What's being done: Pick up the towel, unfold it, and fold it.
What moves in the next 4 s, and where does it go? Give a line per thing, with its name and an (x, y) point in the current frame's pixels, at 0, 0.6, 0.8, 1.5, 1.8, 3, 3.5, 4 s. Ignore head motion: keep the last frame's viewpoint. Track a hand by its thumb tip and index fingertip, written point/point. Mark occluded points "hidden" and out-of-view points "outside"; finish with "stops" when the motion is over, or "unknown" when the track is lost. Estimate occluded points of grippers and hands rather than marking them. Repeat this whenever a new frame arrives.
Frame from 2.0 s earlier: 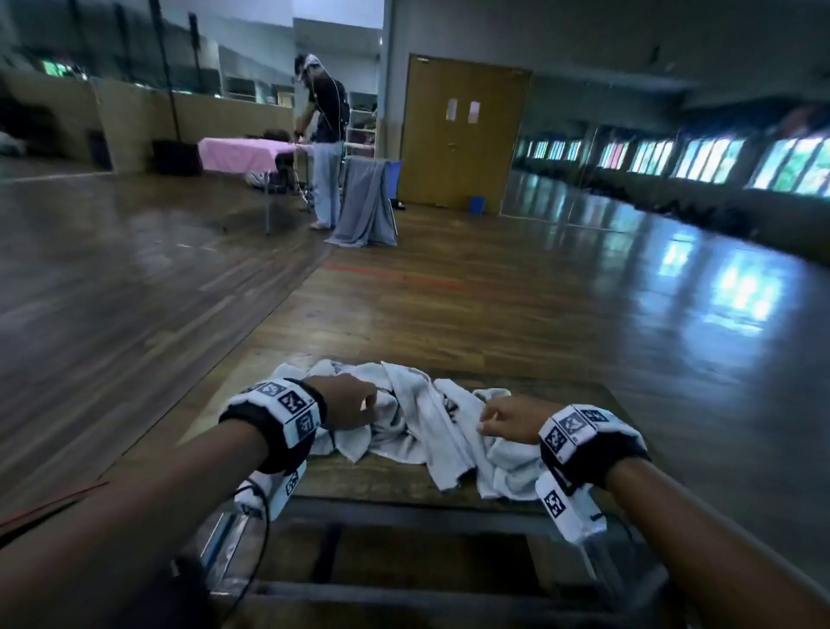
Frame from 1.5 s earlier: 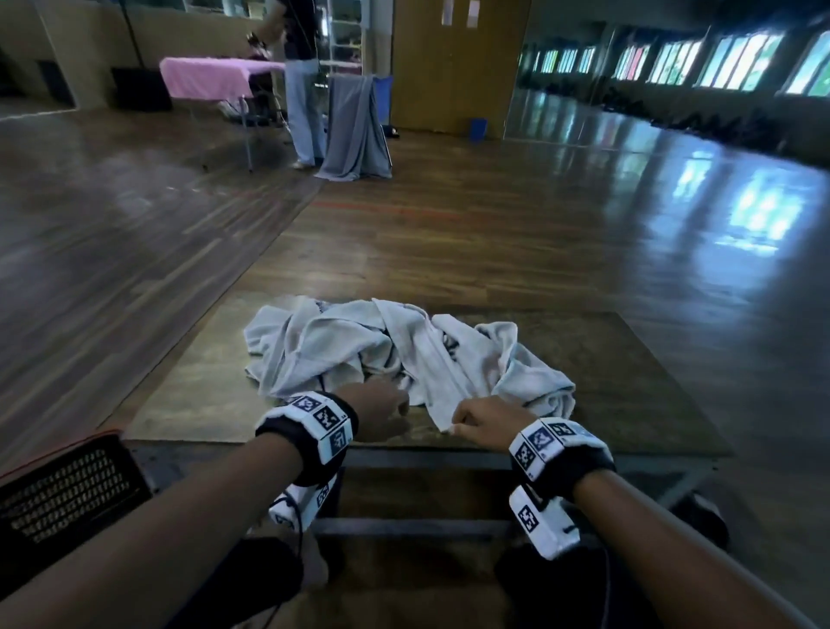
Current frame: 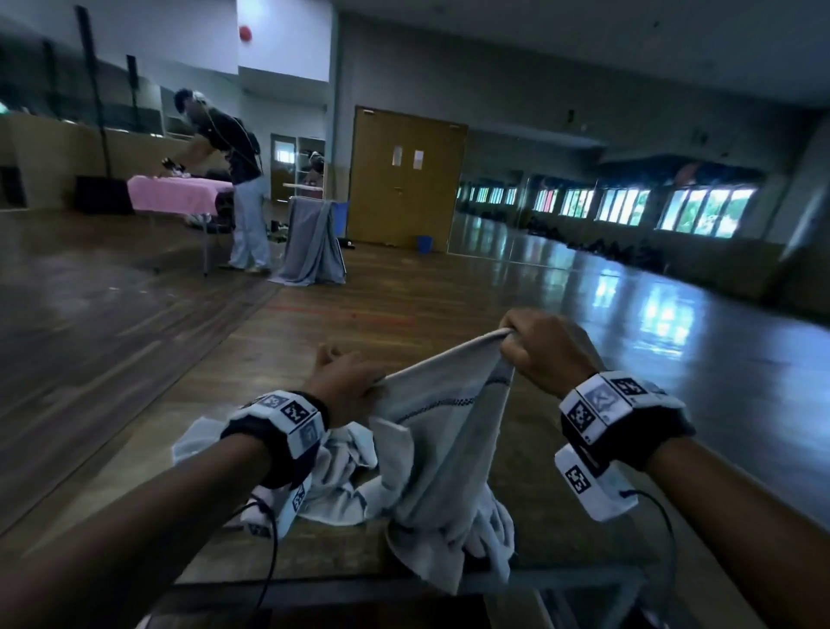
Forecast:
white towel with checkered stripe: (441, 447) (468, 353) (478, 303) (422, 320) (425, 294) (376, 540) (380, 543) (378, 555)
left hand: (379, 380)/(366, 390) (330, 156)/(322, 166) (314, 27)/(307, 39) (301, 105)/(304, 101) (289, 59)/(291, 64) (280, 555)/(276, 554) (312, 586)/(303, 578) (321, 482)/(316, 482)
right hand: (507, 339)/(506, 339) (642, 175)/(634, 178) (692, 89)/(691, 80) (602, 135)/(601, 137) (644, 110)/(638, 108) (462, 551)/(452, 550) (453, 573)/(447, 572) (457, 472)/(451, 472)

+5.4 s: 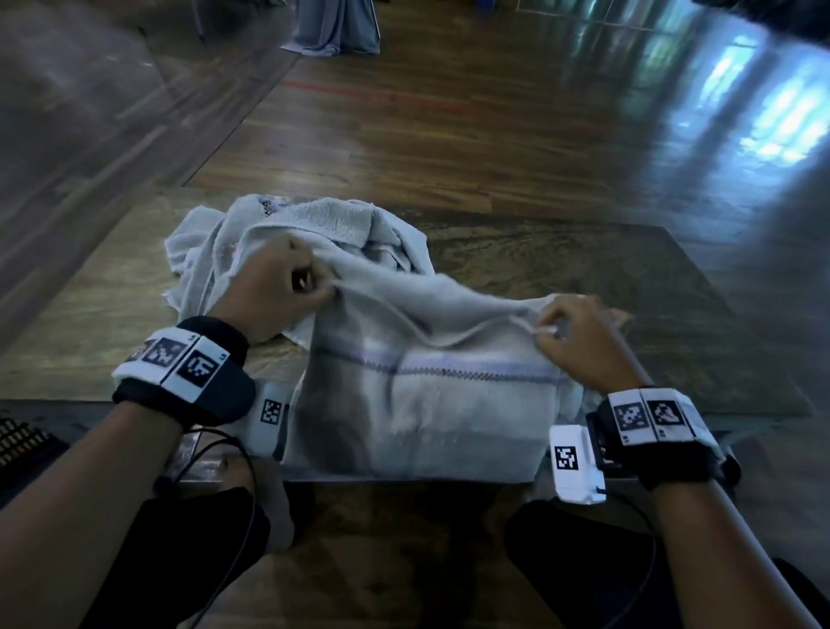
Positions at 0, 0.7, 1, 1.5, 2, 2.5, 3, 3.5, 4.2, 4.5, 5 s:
white towel with checkered stripe: (431, 386) (426, 392) (425, 402) (433, 405) (436, 402) (435, 399) (437, 405) (439, 407) (442, 395) stops
left hand: (327, 284)/(321, 284) (339, 335)/(335, 336) (331, 346)/(327, 344) (341, 344)/(335, 346) (354, 330)/(349, 328) (338, 329)/(322, 330) (336, 346)/(326, 343) (349, 342)/(347, 339) (344, 314)/(337, 313) (346, 312)/(341, 306) (340, 317)/(336, 315)
right hand: (542, 330)/(537, 328) (517, 346)/(514, 349) (516, 378)/(520, 381) (520, 358)/(523, 361) (529, 339)/(528, 341) (542, 339)/(544, 337) (542, 362)/(541, 357) (535, 343)/(540, 342) (561, 337)/(548, 322) (550, 346)/(543, 332) (552, 352)/(551, 341)

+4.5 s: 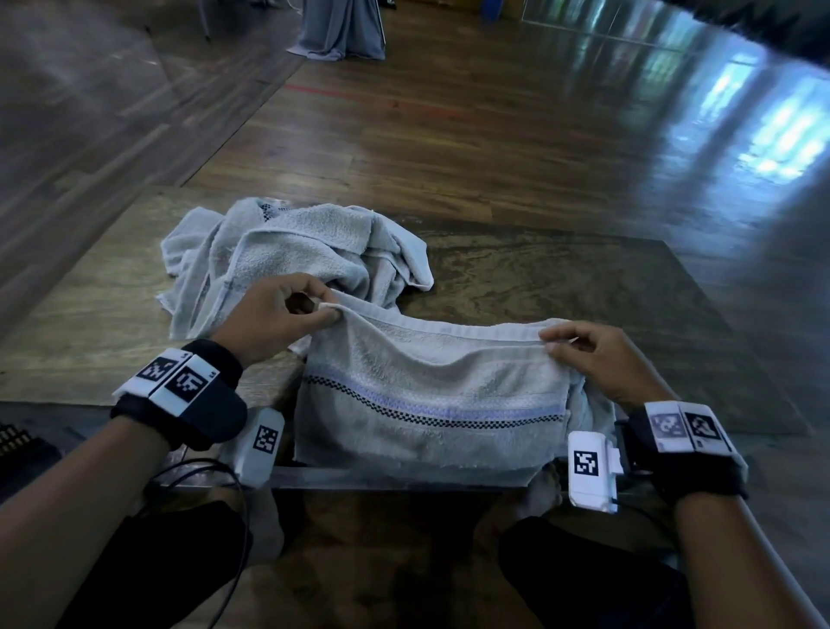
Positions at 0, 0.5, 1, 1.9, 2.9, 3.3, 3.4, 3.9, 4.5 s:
white towel with checkered stripe: (434, 399) (432, 401) (435, 412) (511, 242) (435, 388) (435, 390) (434, 389) (456, 348) (454, 364)
left hand: (338, 314)/(333, 307) (332, 318)/(328, 316) (296, 334)/(285, 334) outside (325, 348)/(320, 342) (331, 349)/(328, 339) (328, 344)/(328, 334) (295, 267)/(300, 257) (312, 436)/(318, 418)
right hand: (545, 350)/(538, 337) (546, 357)/(546, 345) (585, 367)/(586, 355) outside (555, 327)/(552, 326) (539, 345)/(538, 344) (546, 341)/(547, 336) (644, 327)/(639, 311) (581, 435)/(579, 420)

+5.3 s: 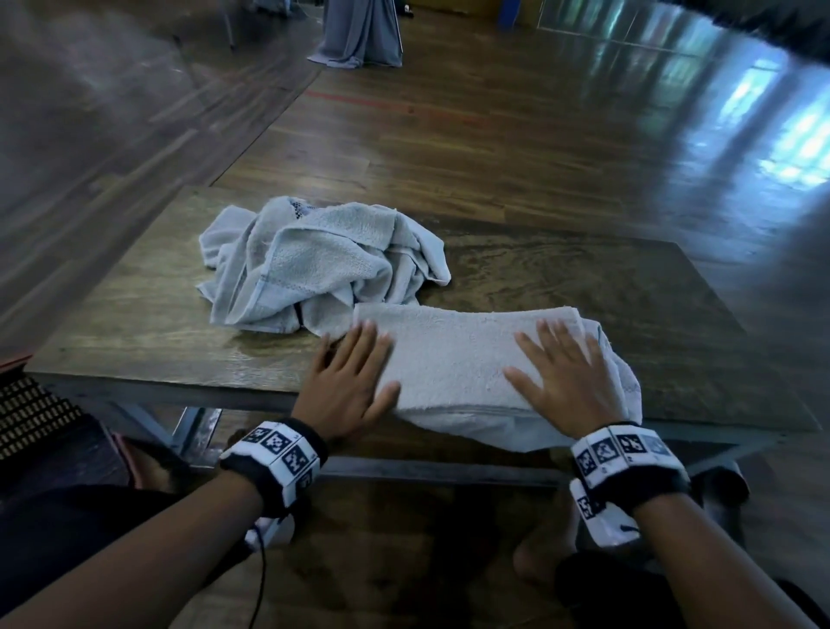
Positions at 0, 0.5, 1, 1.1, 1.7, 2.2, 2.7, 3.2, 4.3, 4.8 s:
white towel with checkered stripe: (460, 359) (429, 361) (421, 360) (417, 355) (447, 340) (457, 339) (460, 338) (468, 347) (452, 386) (445, 377)
left hand: (395, 381)/(388, 333) (347, 398)/(318, 382) (359, 393)/(340, 379) (359, 392)/(347, 379) (389, 328)/(387, 314) (506, 401)/(502, 383) (515, 414)/(507, 400) (466, 314)/(461, 248) (419, 332)/(408, 339) (434, 346)/(427, 314)
right hand: (512, 369)/(519, 331) (450, 305)/(458, 293) (364, 316)/(374, 310) (364, 305)/(372, 302) (470, 249)/(461, 251) (515, 303)/(512, 302) (505, 312)/(514, 327) (509, 312)/(513, 293) (493, 325)/(502, 318) (461, 343)/(466, 327)

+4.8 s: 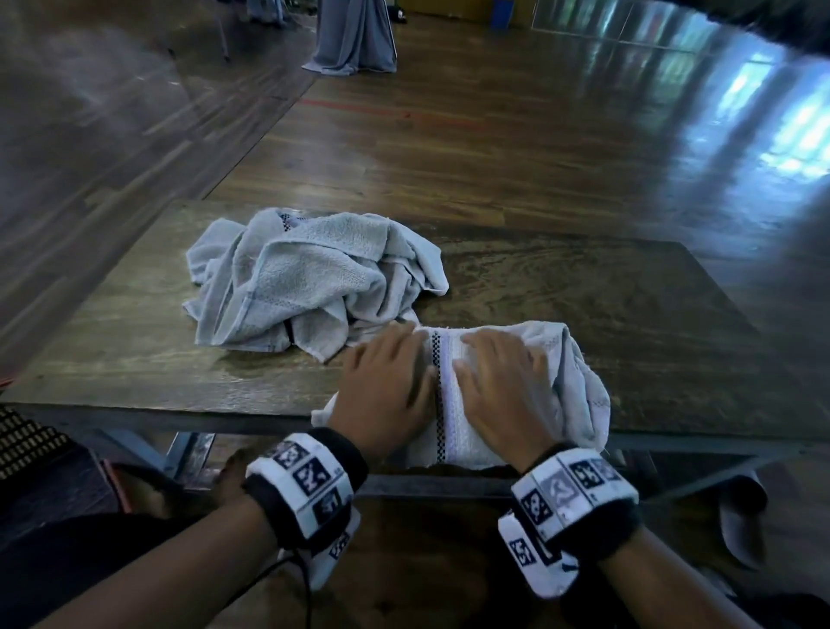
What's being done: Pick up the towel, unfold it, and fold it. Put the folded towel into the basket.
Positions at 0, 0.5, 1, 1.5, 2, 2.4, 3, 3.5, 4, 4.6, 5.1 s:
white towel with checkered stripe: (444, 396) (447, 392) (447, 393) (450, 392) (452, 386) (456, 387) hidden outside (39, 519) (54, 490) (55, 485)
left hand: (431, 363)/(423, 329) (404, 361)/(380, 335) (403, 371)/(380, 396) (407, 367)/(387, 382) (406, 356)/(402, 363) (377, 331)/(374, 334) unknown
right hand: (459, 359)/(464, 341) (495, 361)/(509, 336) (497, 361)/(529, 406) (495, 363)/(500, 371) (503, 365)/(502, 351) (548, 372)/(537, 343) unknown

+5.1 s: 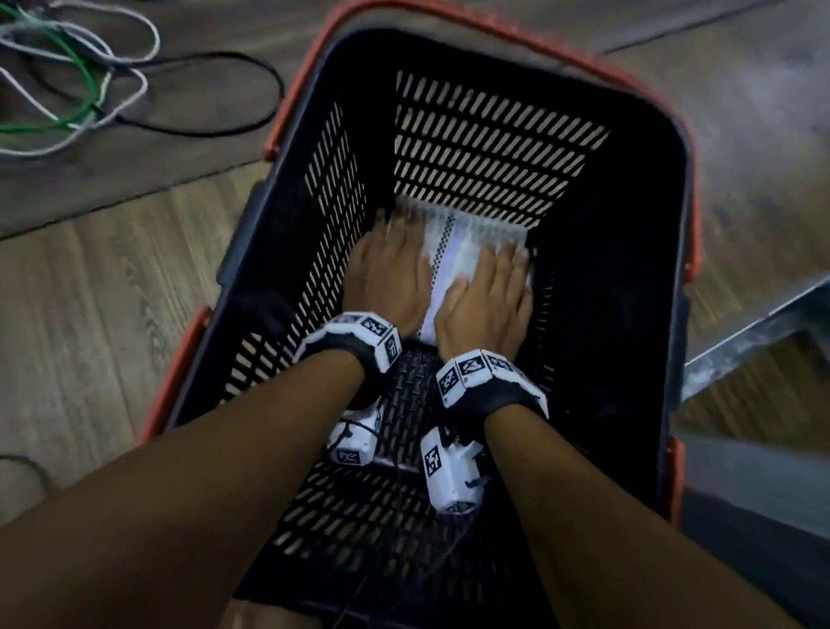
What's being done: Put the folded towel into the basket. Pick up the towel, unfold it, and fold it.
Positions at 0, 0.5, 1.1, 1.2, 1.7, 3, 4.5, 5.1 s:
white towel with checkered stripe: (451, 266) (452, 295) (452, 295) (452, 295) (452, 295) (452, 295) (452, 295) hidden
left hand: (420, 251)/(411, 208) (413, 255)/(392, 256) unknown
right hand: (463, 279)/(493, 243) (478, 304)/(482, 339) unknown

